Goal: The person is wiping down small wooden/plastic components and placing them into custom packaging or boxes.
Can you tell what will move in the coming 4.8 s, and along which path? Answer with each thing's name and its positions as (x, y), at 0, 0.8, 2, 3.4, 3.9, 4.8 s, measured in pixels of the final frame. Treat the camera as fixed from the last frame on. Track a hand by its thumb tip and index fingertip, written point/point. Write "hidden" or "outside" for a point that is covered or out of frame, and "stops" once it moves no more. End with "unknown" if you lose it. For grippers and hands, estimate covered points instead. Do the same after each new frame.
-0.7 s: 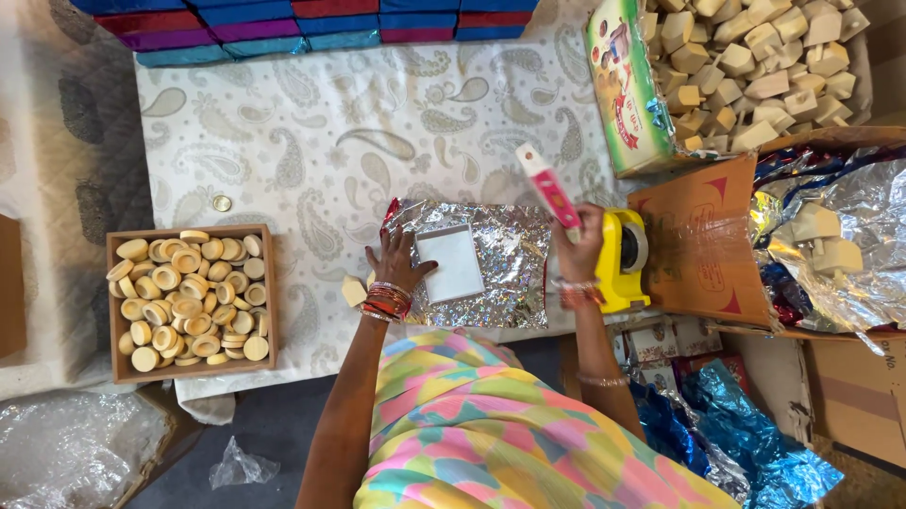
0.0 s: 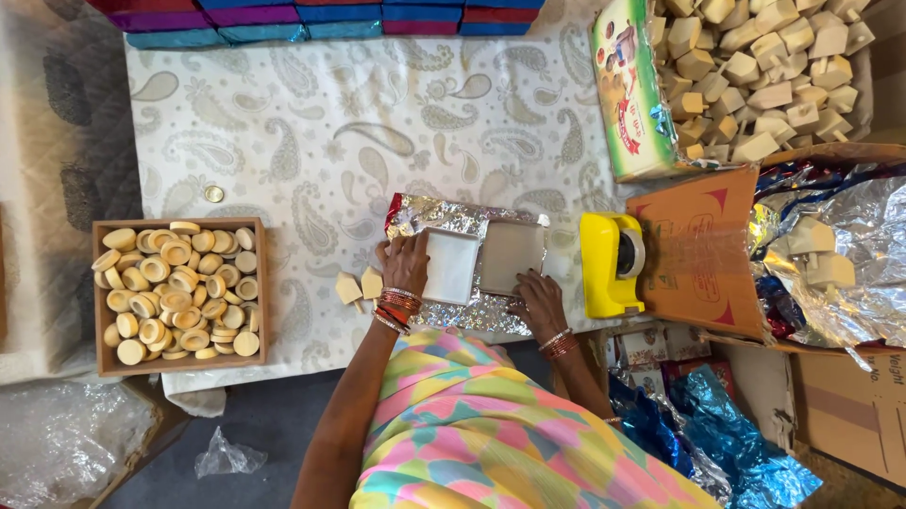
left hand: (426, 258)/(423, 230) (249, 305)/(240, 287) (152, 337)/(137, 321) (233, 312)/(223, 298) (144, 330)/(135, 328) (184, 318)/(166, 312)
right hand: (510, 310)/(517, 291) (464, 295)/(461, 280) (588, 287)/(597, 277) (581, 298)/(591, 289) (581, 306)/(592, 295) (575, 306)/(588, 298)

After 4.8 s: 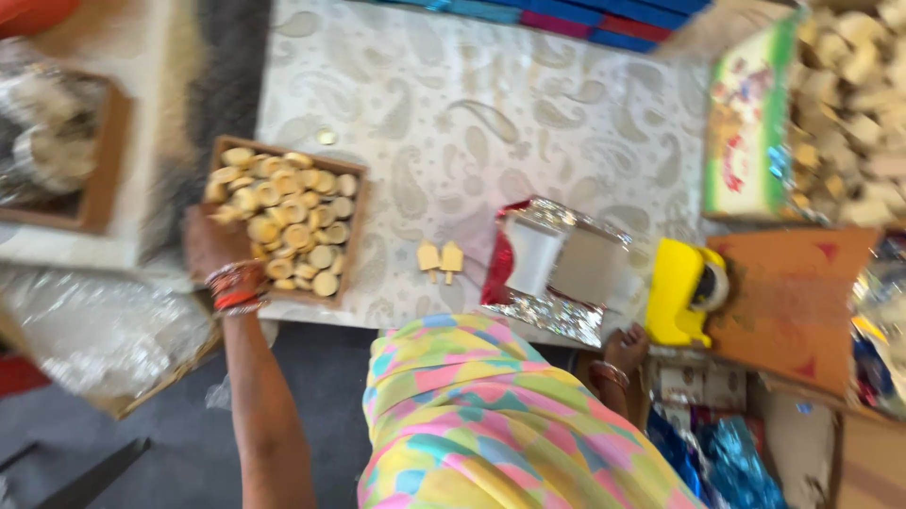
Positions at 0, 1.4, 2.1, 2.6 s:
white tissue: (627, 291) (654, 290) (523, 213) (525, 211)
round wooden disc: (224, 215) (464, 229) hidden hidden
left hand: (264, 228)/(249, 218) (450, 217)/(475, 204) (484, 229)/(499, 208) (498, 209)/(510, 197)
right hand: (620, 328)/(636, 323) (647, 291)/(666, 295) (518, 259)/(511, 208) (546, 244)/(532, 200)

